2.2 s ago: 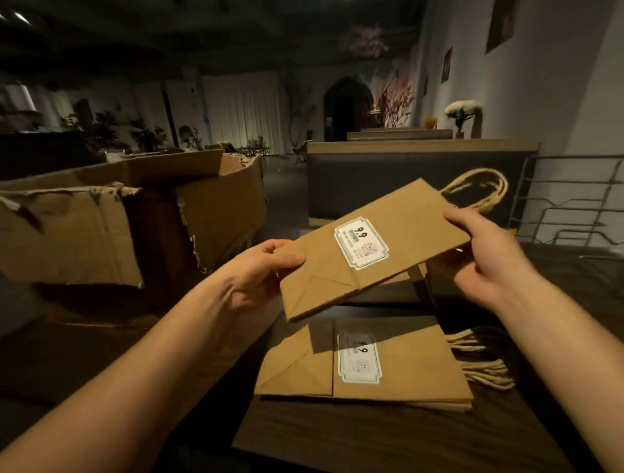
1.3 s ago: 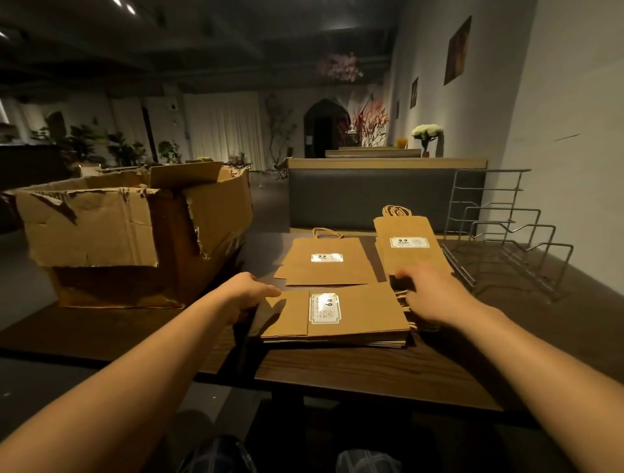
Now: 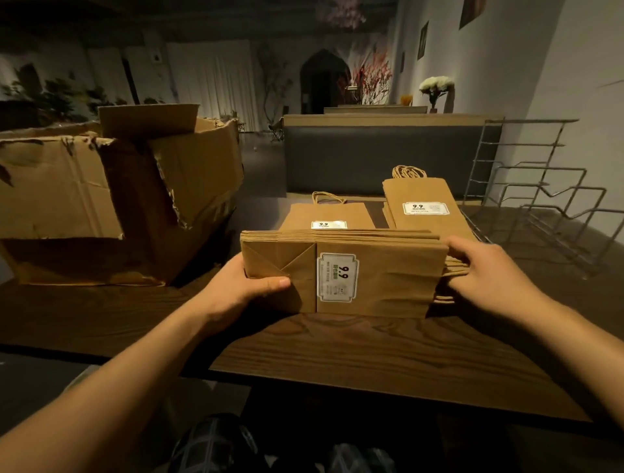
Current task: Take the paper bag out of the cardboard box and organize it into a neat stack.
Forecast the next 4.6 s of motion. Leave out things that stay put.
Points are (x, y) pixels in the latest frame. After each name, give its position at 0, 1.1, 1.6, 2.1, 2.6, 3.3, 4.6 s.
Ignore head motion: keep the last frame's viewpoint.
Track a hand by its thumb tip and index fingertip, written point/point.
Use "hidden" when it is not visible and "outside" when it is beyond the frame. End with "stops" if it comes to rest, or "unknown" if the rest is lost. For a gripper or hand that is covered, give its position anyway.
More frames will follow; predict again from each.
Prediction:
narrow brown paper bag with label: (346, 278) (339, 267) (342, 270) (344, 257) (343, 281) stops
stack of narrow brown paper bags: (346, 273) (341, 270) (345, 273) (348, 268) (340, 300) (355, 308) (355, 308)
left hand: (291, 280)/(285, 251) (285, 267)/(290, 255) (289, 270)/(291, 260) (289, 272)/(284, 261) (287, 284)/(269, 247) (332, 345)/(367, 272) (332, 254)/(341, 213)
right hand: (442, 279)/(419, 251) (448, 292)/(428, 254) (452, 293)/(433, 259) (447, 266)/(426, 240) (437, 284)/(428, 269) (365, 292)/(353, 264) (341, 271)/(311, 206)

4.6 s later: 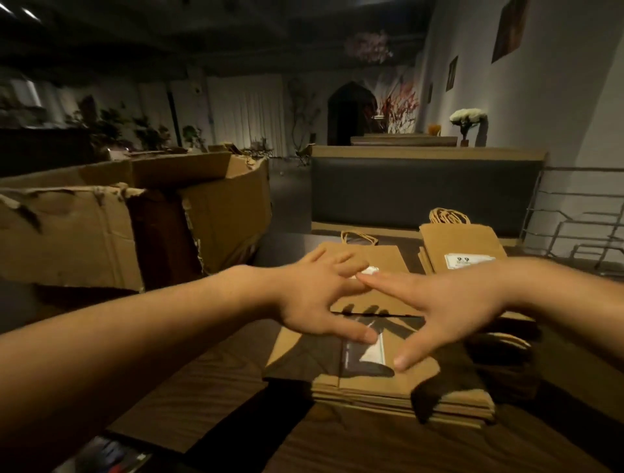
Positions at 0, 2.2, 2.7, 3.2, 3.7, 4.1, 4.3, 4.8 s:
wide brown paper bag with label: hidden hidden (223, 236) (212, 237) (176, 229) (127, 193) (139, 189) (149, 186)
bunch of narrow brown paper bags: hidden (122, 240) (150, 221) (158, 217) (149, 216) (129, 207) (118, 202) (85, 188)
left hand: (374, 329)/(382, 275) (173, 227)/(209, 203) (165, 202)/(186, 211) (164, 192)/(192, 190) (172, 195)/(171, 202) unknown

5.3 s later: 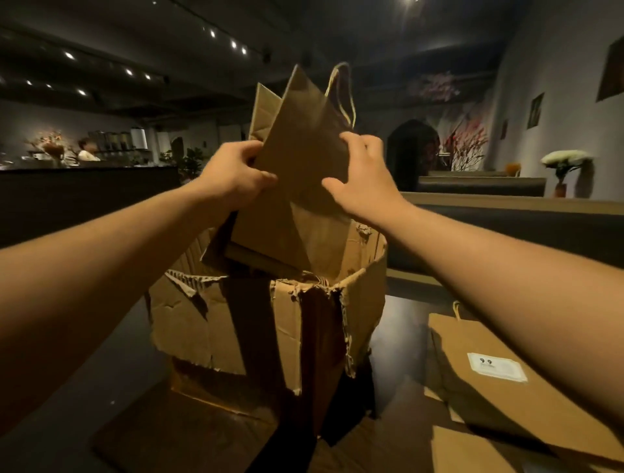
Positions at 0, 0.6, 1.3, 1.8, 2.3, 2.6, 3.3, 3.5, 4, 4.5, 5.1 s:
wide brown paper bag with label: (297, 180) (501, 239) (563, 450) (539, 373) (537, 361) (514, 381) (531, 367) (536, 362) (552, 349) hidden hidden
bunch of narrow brown paper bags: (255, 195) (448, 336) (469, 448) (439, 410) (432, 397) (441, 401) (502, 378) (509, 372) (502, 403) (534, 353) (553, 332)
left hand: (280, 171)/(283, 147) (446, 246)/(433, 240) (472, 373)/(474, 374) (426, 371)/(430, 365) (421, 375)/(434, 379) (419, 373)/(424, 366) (431, 374)/(422, 344) (439, 379)/(420, 346) (433, 366)/(456, 375) (418, 360)/(428, 361) (426, 365)/(424, 357)
right hand: (323, 175)/(342, 132) (564, 241)/(553, 233) (514, 416)/(481, 391) (602, 351)/(587, 336) (581, 344)/(568, 334) (563, 369)/(554, 348) (538, 335)/(522, 334) (553, 326)/(540, 328) (513, 369)/(506, 373) (554, 333)/(548, 325) (580, 315)/(563, 315)

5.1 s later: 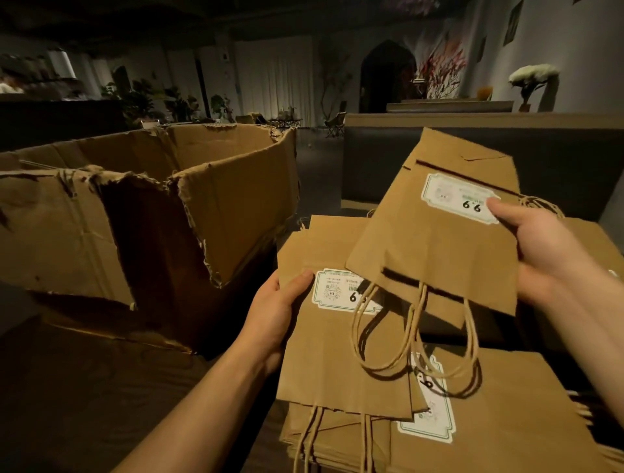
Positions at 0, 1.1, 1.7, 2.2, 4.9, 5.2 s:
bunch of narrow brown paper bags: (449, 224) (408, 276) (418, 231) (416, 243) (387, 289) (436, 275)
left hand: (314, 271)/(318, 264) (323, 277)/(328, 272) (330, 283)/(329, 275) (326, 275)/(341, 282) unknown
right hand: (475, 201)/(462, 205) (421, 236)/(402, 224) (440, 204)/(420, 197) (439, 212)/(422, 200) (405, 250)/(395, 244) (449, 238)/(438, 240)

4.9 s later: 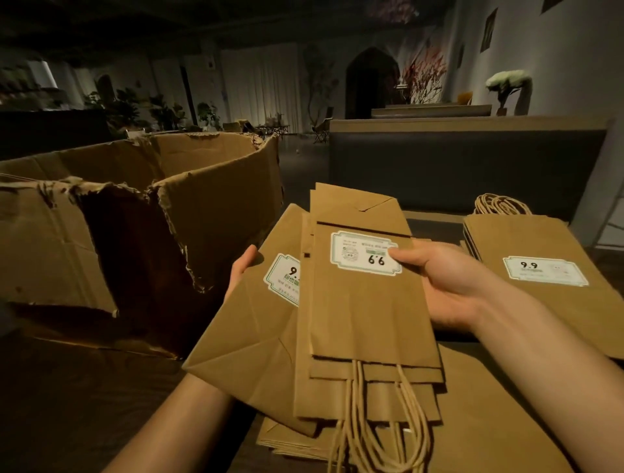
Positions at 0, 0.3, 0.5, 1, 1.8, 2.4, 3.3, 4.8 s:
bunch of narrow brown paper bags: (366, 288) (411, 273) (402, 273) (393, 267) (368, 281) (358, 343) (391, 215) (425, 213)
right hand: (380, 250)/(372, 244) (422, 237)/(412, 239) (415, 241)/(405, 237) (409, 239)/(399, 228) (383, 240)/(391, 215) (360, 258)/(333, 217) (415, 217)/(413, 217) (477, 196)/(484, 178)

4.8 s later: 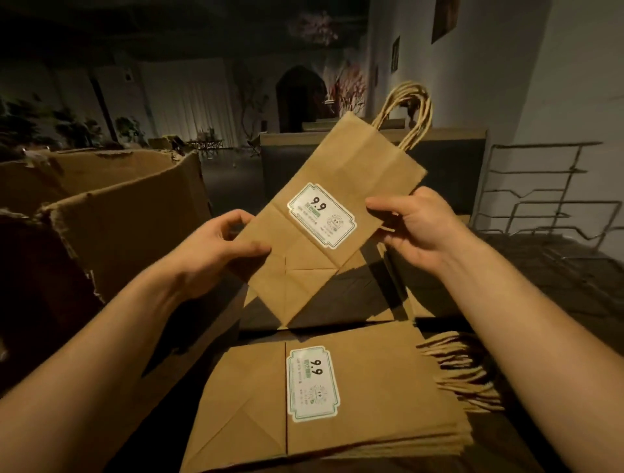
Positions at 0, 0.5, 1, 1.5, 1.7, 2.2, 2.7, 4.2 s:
stack of narrow brown paper bags: (331, 392) (331, 392) (332, 405) (331, 406) (342, 410) (370, 420) (367, 427) (365, 394)
bunch of narrow brown paper bags: (330, 216) (336, 348) (330, 378) (329, 385) (340, 396) (368, 434) (365, 439) (365, 413)
left hand: (275, 251)/(266, 232) (253, 348)/(250, 329) (261, 359)/(248, 351) (272, 378)/(251, 328) (251, 391)/(251, 312) (264, 390)/(246, 279) (281, 436)/(251, 272) (278, 435)/(273, 362)
right hand: (367, 199)/(373, 183) (480, 307)/(459, 300) (450, 364)/(470, 352) (471, 364)/(461, 355) (492, 349)/(469, 333) (517, 360)/(516, 356) (519, 384)/(499, 354) (515, 376)/(504, 362)

